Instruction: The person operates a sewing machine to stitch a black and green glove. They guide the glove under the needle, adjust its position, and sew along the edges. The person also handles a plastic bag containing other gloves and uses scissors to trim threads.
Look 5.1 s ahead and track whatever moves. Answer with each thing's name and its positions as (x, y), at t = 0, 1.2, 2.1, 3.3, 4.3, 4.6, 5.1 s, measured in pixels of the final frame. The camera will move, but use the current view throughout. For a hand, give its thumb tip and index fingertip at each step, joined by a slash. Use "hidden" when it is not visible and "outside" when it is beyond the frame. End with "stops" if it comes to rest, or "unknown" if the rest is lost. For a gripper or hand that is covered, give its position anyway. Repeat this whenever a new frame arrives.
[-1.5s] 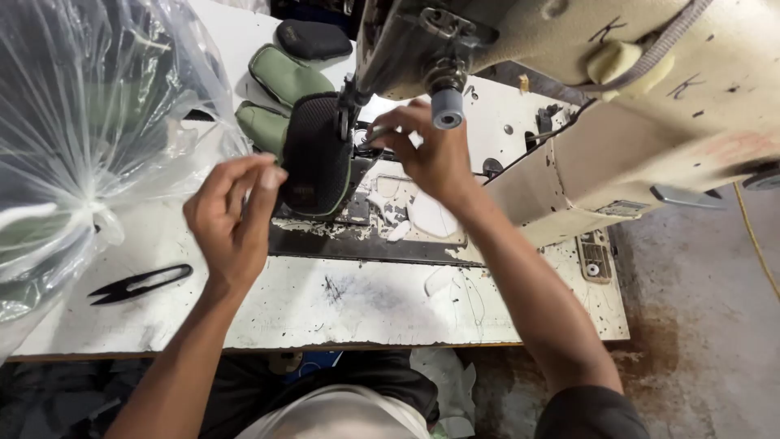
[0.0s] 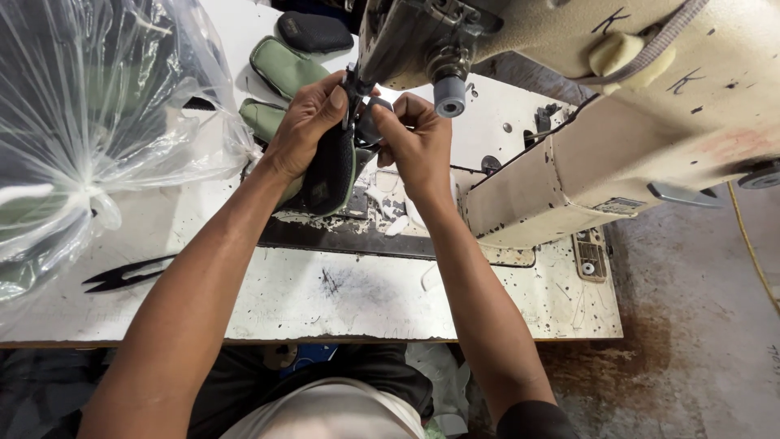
small metal bobbin cover: (370, 122) (361, 127) (386, 209) (399, 210) stops
left hand: (345, 92)/(376, 94) (305, 186)/(277, 136) (283, 210)/(245, 177) (297, 197)/(263, 168) (290, 204)/(259, 165) (287, 207)/(254, 168) (295, 205)/(257, 177)
right hand: (378, 106)/(393, 132) (358, 128)/(371, 134) (386, 203)/(384, 207) (610, 200)/(601, 202) (595, 197)/(585, 192) (591, 206)/(585, 202) (602, 195)/(595, 195)

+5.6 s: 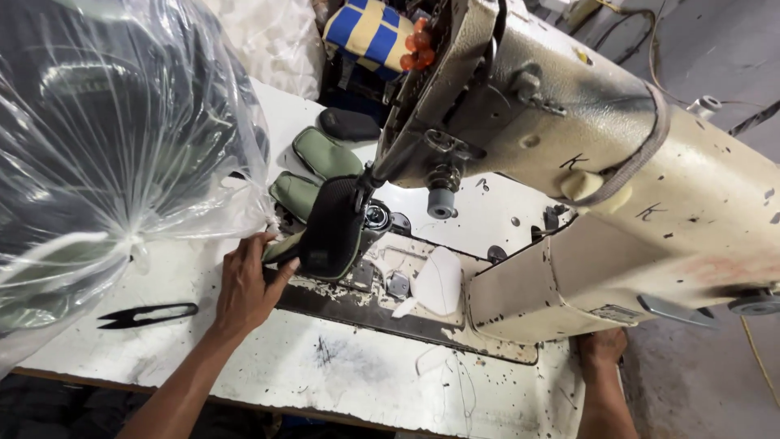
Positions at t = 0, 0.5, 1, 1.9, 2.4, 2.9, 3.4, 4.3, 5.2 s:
bobbin with white thread: hidden hidden hidden (525, 369) (422, 329) (385, 318) (386, 308) (385, 309) hidden
left hand: (294, 261)/(272, 238) (291, 265)/(272, 241) (289, 265)/(271, 243) (287, 293)/(254, 283) (434, 348)/(422, 326) (393, 327)/(381, 324) (390, 313)/(380, 308) (390, 312)/(378, 310) outside
right hand: (585, 313)/(596, 308) (601, 321)/(611, 319) (582, 336)/(587, 336) (540, 358)/(520, 361) (444, 322)/(416, 305) (648, 359)/(626, 369) (603, 308)/(605, 306) (584, 306)/(597, 302) (648, 357)/(598, 329)

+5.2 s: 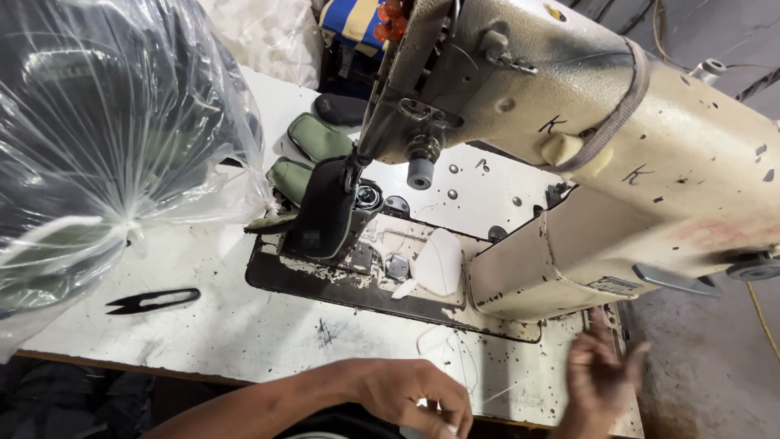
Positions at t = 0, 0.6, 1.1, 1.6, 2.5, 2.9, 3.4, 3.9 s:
left hand: (450, 438)/(443, 437) (477, 390)/(463, 386) (495, 362)/(479, 362) (500, 368)/(487, 358) (532, 365)/(514, 352) (541, 360)/(520, 350) (552, 357)/(532, 343) (550, 356)/(530, 342)
right hand: (648, 340)/(597, 312) (603, 294)/(600, 287) (594, 284)/(597, 276) (601, 294)/(601, 281) (624, 282)/(615, 278) (610, 282)/(613, 273) (597, 289)/(600, 281) (602, 282)/(603, 272)

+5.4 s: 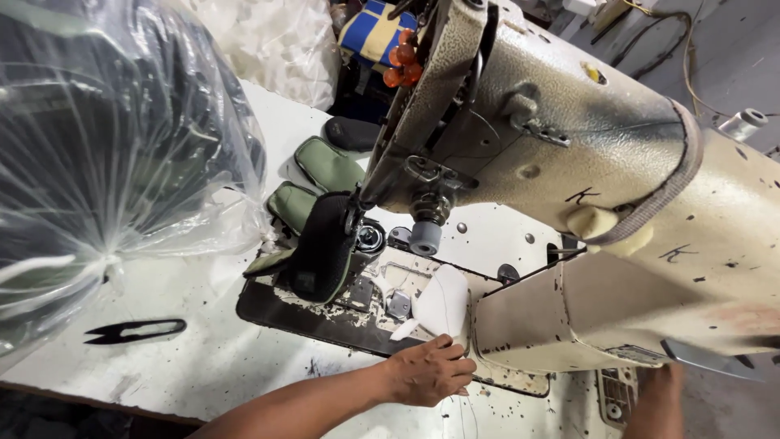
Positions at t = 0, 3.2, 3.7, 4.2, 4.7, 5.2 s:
left hand: (464, 395)/(456, 382) (468, 392)/(462, 379) (474, 389)/(467, 376) (475, 385)/(470, 370) (476, 396)/(468, 381) (523, 425)/(501, 412)

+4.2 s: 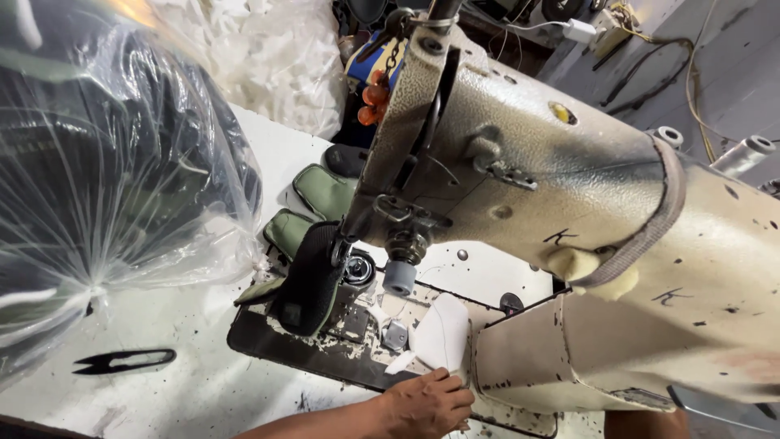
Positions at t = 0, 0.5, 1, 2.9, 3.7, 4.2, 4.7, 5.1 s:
bobbin with white thread: hidden hidden hidden outside (162, 425) (259, 368) (325, 369) (336, 338)
left hand: (464, 432)/(459, 415) outside/(457, 427) outside outside outside (264, 384)/(265, 359) (316, 388)/(317, 362) (286, 339)/(288, 337)

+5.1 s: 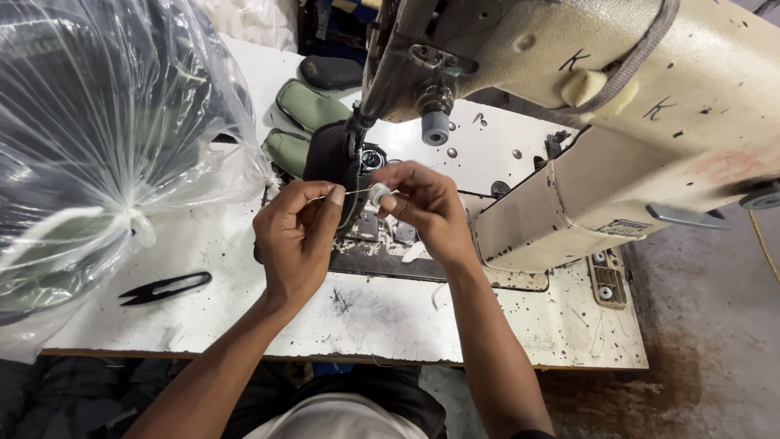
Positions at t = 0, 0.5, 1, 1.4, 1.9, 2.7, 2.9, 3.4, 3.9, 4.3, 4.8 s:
black and green fabric piece: (329, 165) (329, 165) (329, 165) (329, 165) (329, 165) (306, 154) (312, 162) (309, 168) (316, 169) (320, 163) (324, 152)
bobbin with white thread: (380, 194) (374, 149) (368, 162) stops
gray sewing machine lever: (686, 217) (686, 217) (686, 217) (686, 217) (686, 217) (686, 217) (686, 217) (686, 217) (675, 209) (660, 212) (631, 226)
left hand: (340, 196)/(339, 198) (366, 197)/(361, 198) (400, 221)/(395, 212) (407, 260)/(409, 263) (389, 270)/(385, 265) (352, 192)/(352, 188) (356, 179)/(361, 190) (359, 199)/(365, 205) (319, 195)/(312, 171) (324, 193)/(317, 169) (328, 179)/(320, 156)
right hand: (380, 201)/(374, 183) (373, 140)/(374, 132) (378, 146)/(377, 131) (364, 153)/(360, 149) (386, 197)/(370, 201) (394, 197)/(374, 181) (386, 168)/(369, 151) (425, 301)/(437, 303) (686, 212)/(698, 194) (659, 235)/(678, 210) (653, 240)/(649, 231)

